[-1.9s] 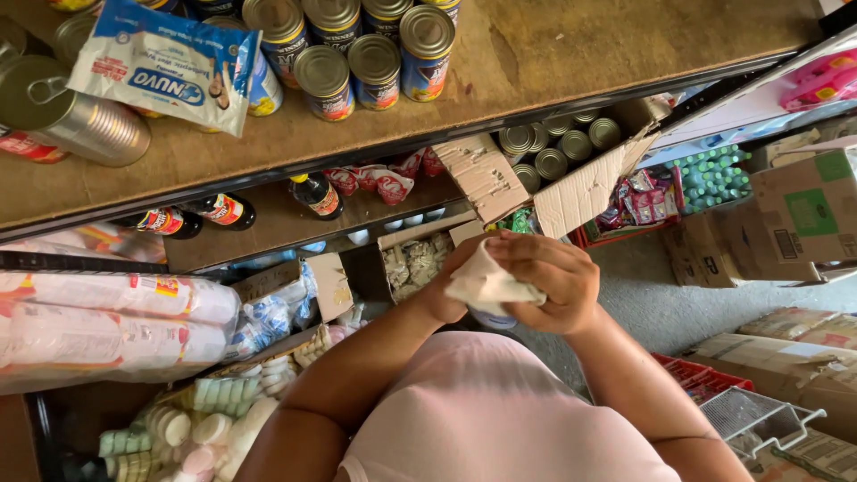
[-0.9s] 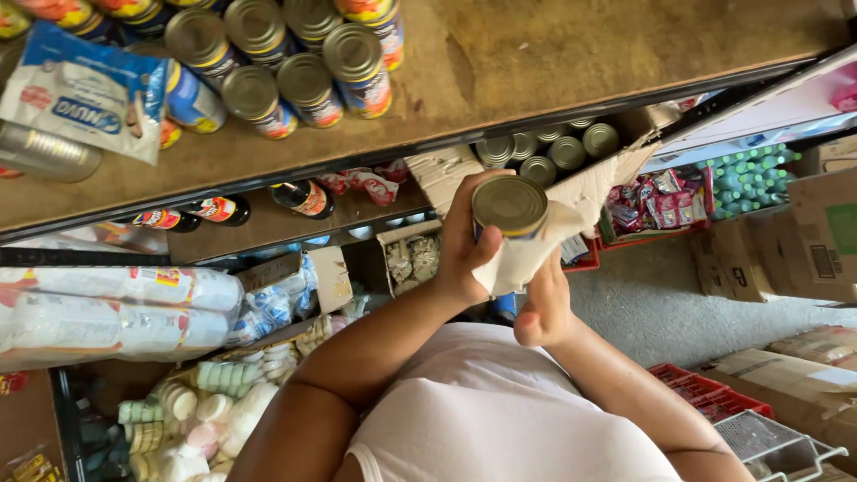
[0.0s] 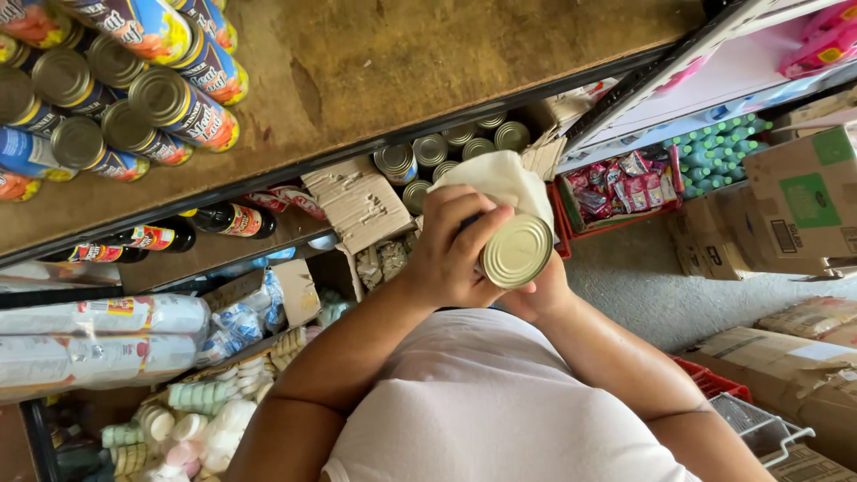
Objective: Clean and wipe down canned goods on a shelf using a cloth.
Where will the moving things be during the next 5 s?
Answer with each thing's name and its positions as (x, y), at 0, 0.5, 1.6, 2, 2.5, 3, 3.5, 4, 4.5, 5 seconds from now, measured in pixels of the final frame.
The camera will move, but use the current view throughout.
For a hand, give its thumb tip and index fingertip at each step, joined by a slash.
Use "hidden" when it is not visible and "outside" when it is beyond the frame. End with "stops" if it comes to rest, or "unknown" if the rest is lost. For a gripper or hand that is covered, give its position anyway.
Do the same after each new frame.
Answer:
white wiping cloth: (498, 185) (541, 187) (559, 186) (569, 189) (572, 261) (582, 254) (587, 236) (565, 287) (607, 262) (642, 236)
blue-labelled meat loaf can: (510, 249) (561, 239) (608, 249) (601, 247) (567, 241) (574, 244) (569, 229) (564, 217) (573, 236) (485, 193)
left hand: (532, 276)/(517, 209) (580, 253)/(565, 195) (620, 257)/(609, 213) (608, 249)/(602, 214) (578, 230)/(584, 197) (579, 238)/(594, 202) (578, 231)/(576, 194) (578, 237)/(555, 196) (597, 245)/(557, 197) (423, 186)/(479, 146)
right hand: (566, 221)/(543, 220) (564, 205)/(550, 215) (578, 202)/(558, 210) (584, 207)/(566, 212) (560, 294)/(557, 240) (565, 273)/(563, 221) (575, 256)/(576, 207) (561, 321)/(546, 262) (600, 245)/(603, 236) (592, 236)/(604, 224)

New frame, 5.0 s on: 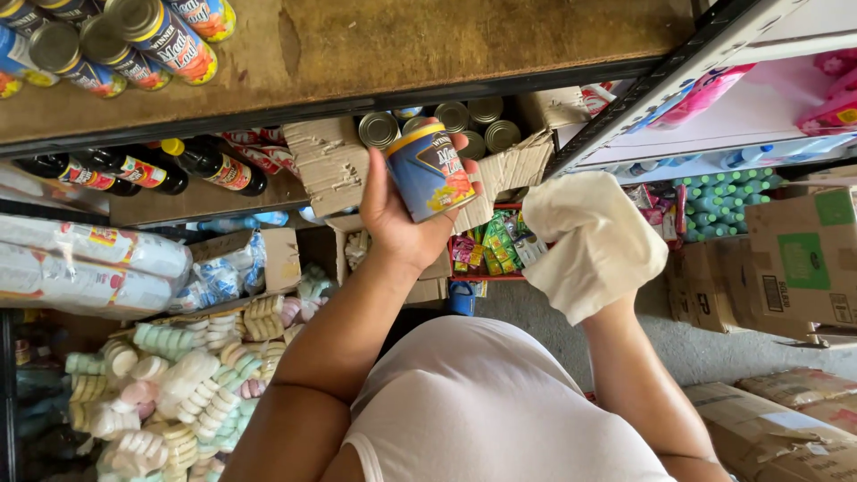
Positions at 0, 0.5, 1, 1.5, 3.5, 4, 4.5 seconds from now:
white wiping cloth: (592, 244) (538, 233) (491, 271) (620, 210) (644, 234) (637, 233) (654, 243)
blue-labelled meat loaf can: (430, 170) (473, 211) (462, 197) outside hidden hidden hidden
left hand: (366, 152)/(430, 121) (440, 190)/(476, 158) (458, 183)/(466, 153) outside unknown
right hand: (544, 236)/(556, 225) (489, 252)/(489, 232) (486, 272)/(469, 253) (642, 222)/(626, 217) (667, 245)/(650, 237) (658, 243)/(644, 227) (690, 250)/(661, 228)

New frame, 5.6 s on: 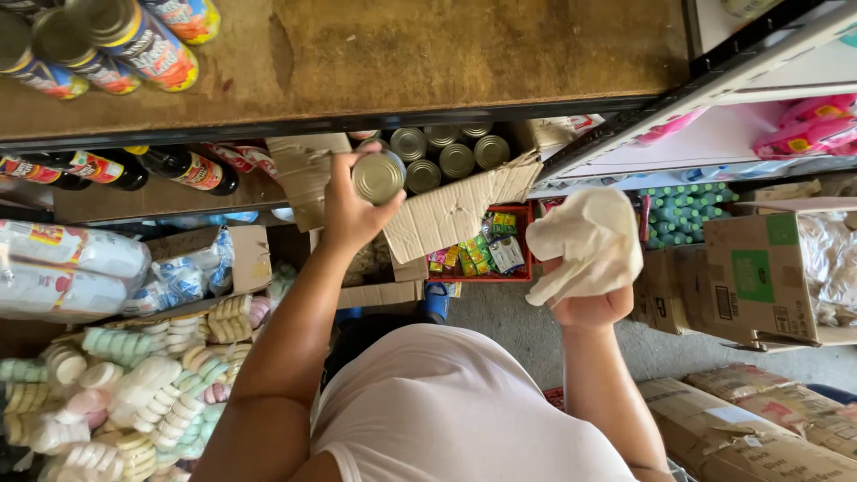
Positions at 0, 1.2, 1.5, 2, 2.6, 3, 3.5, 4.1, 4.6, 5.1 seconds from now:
white wiping cloth: (587, 245) (285, 261) (236, 241) (185, 283) (269, 301) (297, 273) (334, 254) (222, 267) (285, 266) (253, 261)
blue-labelled meat loaf can: (379, 175) (179, 271) (158, 261) (168, 286) (131, 275) (147, 275) (252, 274) hidden hidden (255, 328)
left hand: (406, 192)/(372, 157) (240, 281)/(209, 223) (219, 274)/(157, 214) (189, 256)/(206, 219) (149, 274)/(161, 231) (187, 314)/(198, 218) (325, 282)/(294, 216) (332, 302)/(328, 247) (347, 296)/(345, 234) (278, 286)/(276, 274)
right hand: (569, 297)/(564, 272) (268, 342)/(285, 289) (214, 300)/(244, 229) (208, 324)/(210, 257) (288, 361)/(288, 303) (302, 338)/(319, 245) (322, 294)/(315, 260) (261, 385)/(257, 240) (339, 297)/(354, 200) (287, 410)/(236, 340)

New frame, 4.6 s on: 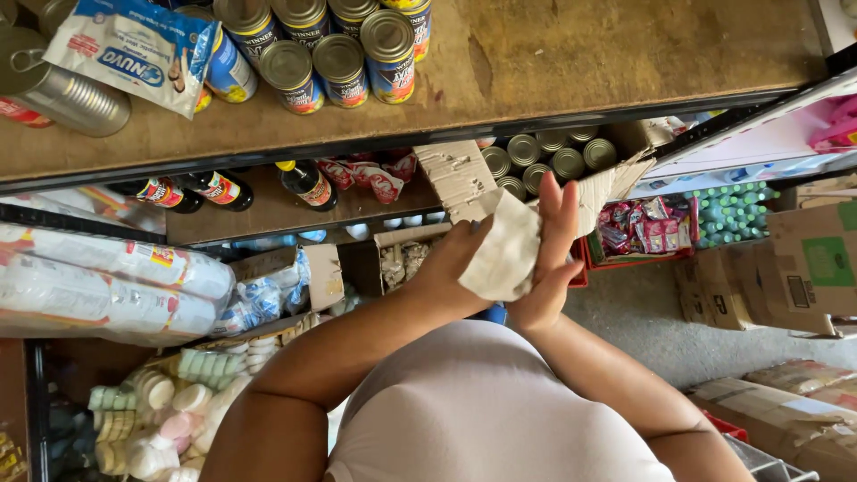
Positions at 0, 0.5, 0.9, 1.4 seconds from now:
white wiping cloth: (503, 249) (469, 247) (431, 226) (470, 220)
blue-labelled meat loaf can: hidden (469, 310) (441, 282) (432, 252)
left hand: (524, 282)/(511, 226) (471, 272)/(478, 260) (454, 297)/(461, 235) (462, 270)/(463, 201)
right hand: (576, 270)/(571, 187) (504, 385)/(484, 314) (429, 327)/(471, 216) (459, 309)/(474, 226)

